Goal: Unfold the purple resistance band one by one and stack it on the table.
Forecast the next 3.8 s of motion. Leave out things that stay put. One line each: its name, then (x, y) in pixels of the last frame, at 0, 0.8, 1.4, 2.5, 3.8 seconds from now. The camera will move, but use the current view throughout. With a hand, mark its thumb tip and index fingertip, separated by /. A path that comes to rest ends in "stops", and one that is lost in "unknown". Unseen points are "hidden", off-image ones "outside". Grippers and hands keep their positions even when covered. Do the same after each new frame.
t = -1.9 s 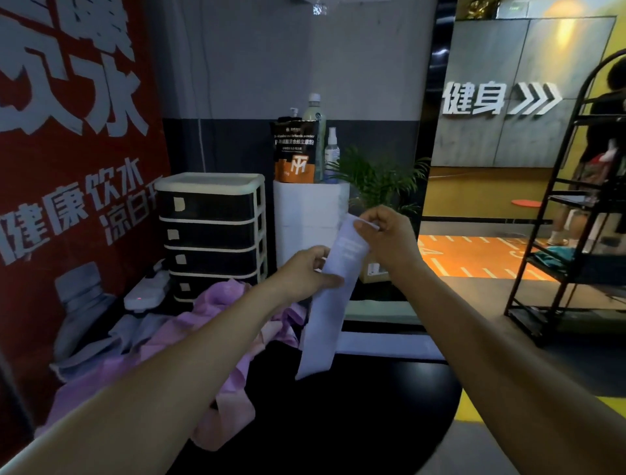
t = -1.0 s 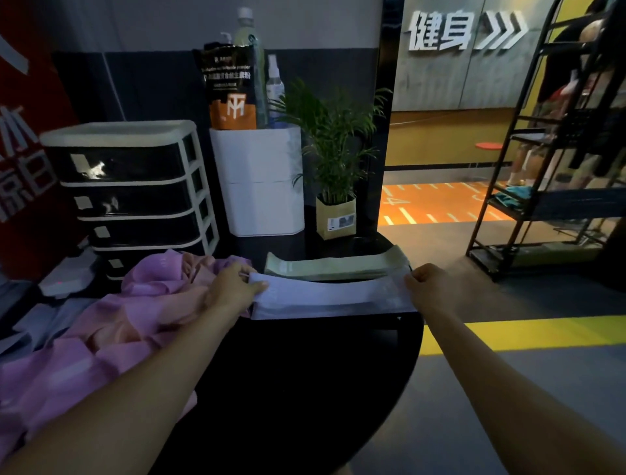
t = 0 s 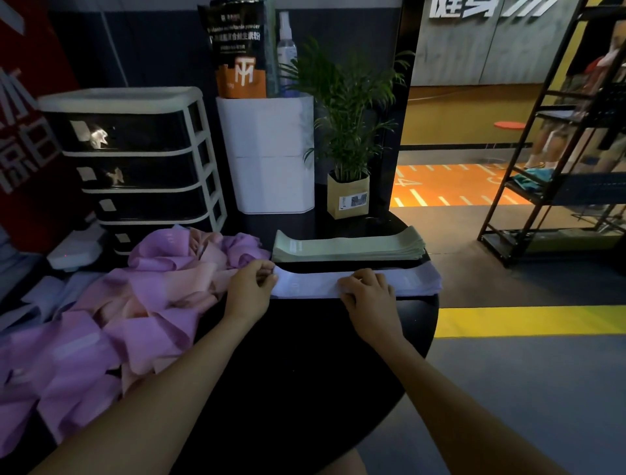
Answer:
lavender resistance band: (54, 294) (54, 294) (54, 294) (77, 285) (203, 183)
lavender resistance band: (24, 313) (24, 313) (24, 313) (83, 298) (145, 266)
left hand: (273, 275)/(271, 266) (270, 292)/(272, 271) (195, 264)/(201, 239) (50, 294)/(49, 286) (61, 166)/(67, 165)
right hand: (344, 288)/(339, 282) (343, 290)/(337, 280) (241, 272)/(235, 267) (69, 279)/(73, 267) (213, 137)/(210, 147)

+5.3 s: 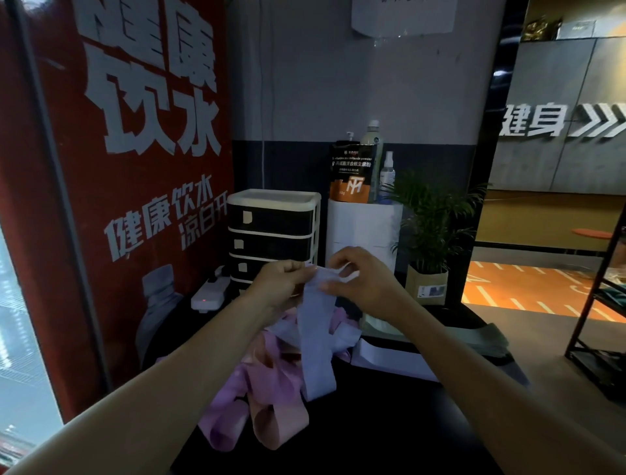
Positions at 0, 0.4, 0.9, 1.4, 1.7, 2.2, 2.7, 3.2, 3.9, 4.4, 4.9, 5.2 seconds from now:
lavender resistance band: (316, 328) (332, 329) (356, 313) (408, 325) (423, 337) (438, 363) (433, 363) (438, 364) (441, 363) (445, 363) (445, 365) (437, 370)
left hand: (316, 269)/(319, 273) (308, 257)/(303, 271) (365, 265)/(366, 279) (379, 341)/(368, 336) (357, 332)/(349, 334) (369, 342)/(362, 337) (369, 341)/(364, 345) (369, 346)/(363, 334) (367, 356)/(360, 334) (364, 358)/(360, 333) (363, 360)/(365, 336) (340, 340)/(346, 328)
right hand: (319, 281)/(329, 266) (335, 272)/(329, 272) (380, 259)/(374, 267) (468, 299)/(465, 303) (507, 329)/(503, 335) (515, 361)/(519, 370) (494, 355)/(497, 348) (431, 369)/(425, 364) (416, 372)/(420, 356) (374, 373)/(378, 341) (377, 363)/(377, 336) (357, 345)/(356, 335)

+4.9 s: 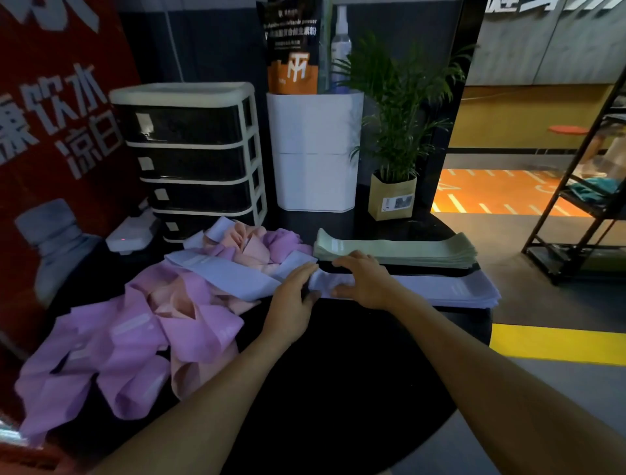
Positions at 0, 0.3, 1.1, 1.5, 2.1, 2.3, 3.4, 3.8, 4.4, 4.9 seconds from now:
lavender resistance band: (403, 288) (393, 296) (393, 296) (393, 296) (393, 296) (393, 296) (393, 296) (393, 296) hidden hidden
lavender resistance band: (235, 277) (229, 273) (239, 247) (233, 258) (282, 250) (303, 264) (374, 276) (392, 280) (392, 288) (387, 288)
left hand: (312, 289)/(315, 262) (282, 271)/(289, 257) (177, 216)/(214, 245) (234, 202)/(237, 186) (271, 237)/(291, 222) (291, 269)/(307, 257) (291, 253)/(282, 255) (319, 254)/(315, 258) (311, 269)/(313, 268) (311, 273)/(312, 264)
right hand: (329, 290)/(332, 260) (304, 273)/(304, 263) (220, 226)/(217, 214) (291, 237)/(268, 237) (310, 230)/(316, 242) (334, 236)/(342, 244) (478, 289)/(476, 284) (485, 272)/(488, 270) (499, 275)/(488, 280) (480, 268)/(477, 257)

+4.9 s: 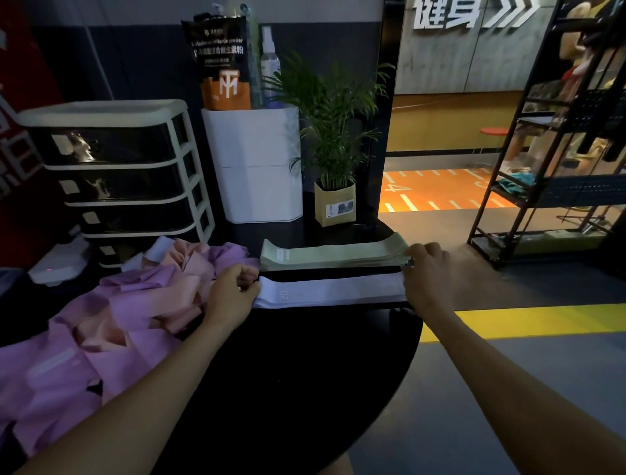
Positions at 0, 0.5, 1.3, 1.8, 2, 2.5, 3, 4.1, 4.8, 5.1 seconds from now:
lavender resistance band: (333, 291) (337, 288) (331, 287) (333, 291) (330, 292) (297, 301) stops
lavender resistance band: (158, 250) (158, 250) (158, 250) (158, 250) (158, 250) (161, 248) (164, 246) (81, 199) (154, 257) (152, 262)
pink resistance band: (186, 279) (186, 279) (186, 279) (186, 279) (186, 279) (185, 287) (190, 285) (170, 286) stops
left hand: (256, 285)/(256, 276) (262, 310)/(258, 275) (257, 302)/(253, 277) (255, 302)/(255, 279) (257, 300)/(258, 276) (161, 250)/(163, 236) (161, 252)/(158, 245) (31, 121)/(44, 125) (120, 194)/(130, 186) (114, 187)/(115, 175)
right hand: (411, 264)/(408, 254) (287, 314)/(290, 271) (263, 315)/(266, 277) (261, 312)/(264, 277) (254, 316)/(262, 278) (202, 249)/(205, 245) (188, 246)/(187, 249) (118, 204)/(118, 187) (148, 194)/(142, 198) (151, 155)/(135, 177)

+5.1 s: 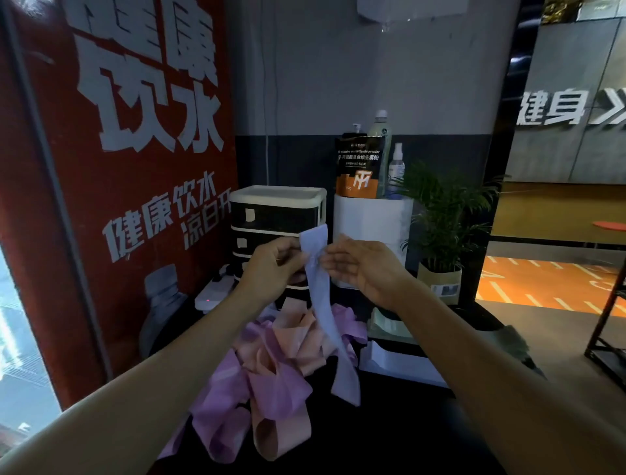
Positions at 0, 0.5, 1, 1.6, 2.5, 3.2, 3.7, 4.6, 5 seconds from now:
lavender resistance band: (326, 313) (337, 312) (379, 298) (401, 329) (444, 371) (438, 371) (444, 373) stops
left hand: (307, 255)/(313, 248) (333, 249)/(340, 242) (368, 224)/(374, 221) (341, 284)/(347, 283) (371, 348)/(371, 350) (363, 348)/(363, 344) (364, 350)/(365, 342) (371, 357)/(367, 346) (369, 367)/(371, 344)
right hand: (337, 238)/(323, 251) (348, 248)/(357, 248) (382, 310)/(379, 303) (491, 380)/(486, 381) (528, 367)/(534, 367) (523, 365)/(528, 366) (457, 366)/(451, 351) (429, 381)/(431, 347) (429, 380)/(430, 350)

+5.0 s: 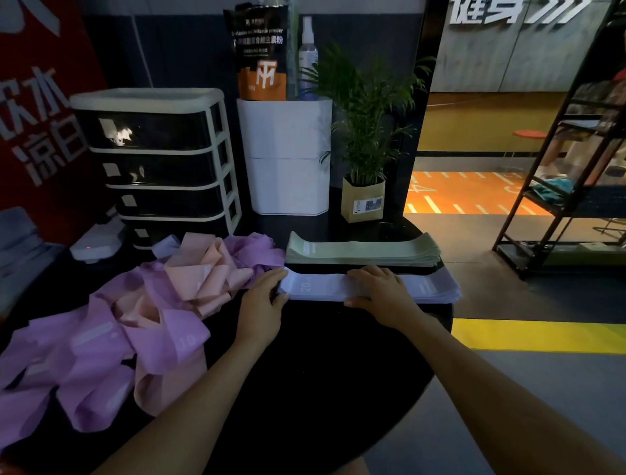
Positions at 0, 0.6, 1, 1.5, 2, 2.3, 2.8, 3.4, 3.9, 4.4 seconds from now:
lavender resistance band: (165, 247) (165, 247) (164, 247) (161, 247) (164, 239) (142, 218) (140, 173) (211, 233) (216, 196) (300, 206)
left hand: (283, 294)/(285, 270) (265, 268)/(266, 257) (156, 252)/(160, 239) (147, 250)/(144, 252) (165, 243)/(155, 248) (142, 197)/(139, 201) (124, 114)/(124, 119) (186, 191)/(178, 190) (207, 124)/(223, 127) (229, 117)/(238, 110)
right hand: (344, 297)/(347, 268) (310, 281)/(312, 259) (212, 254)/(210, 248) (188, 239)/(185, 237) (197, 248)/(195, 242) (183, 221)/(188, 216) (155, 132)/(167, 145) (213, 183)/(227, 197) (219, 145)/(236, 137) (321, 244)/(324, 242)

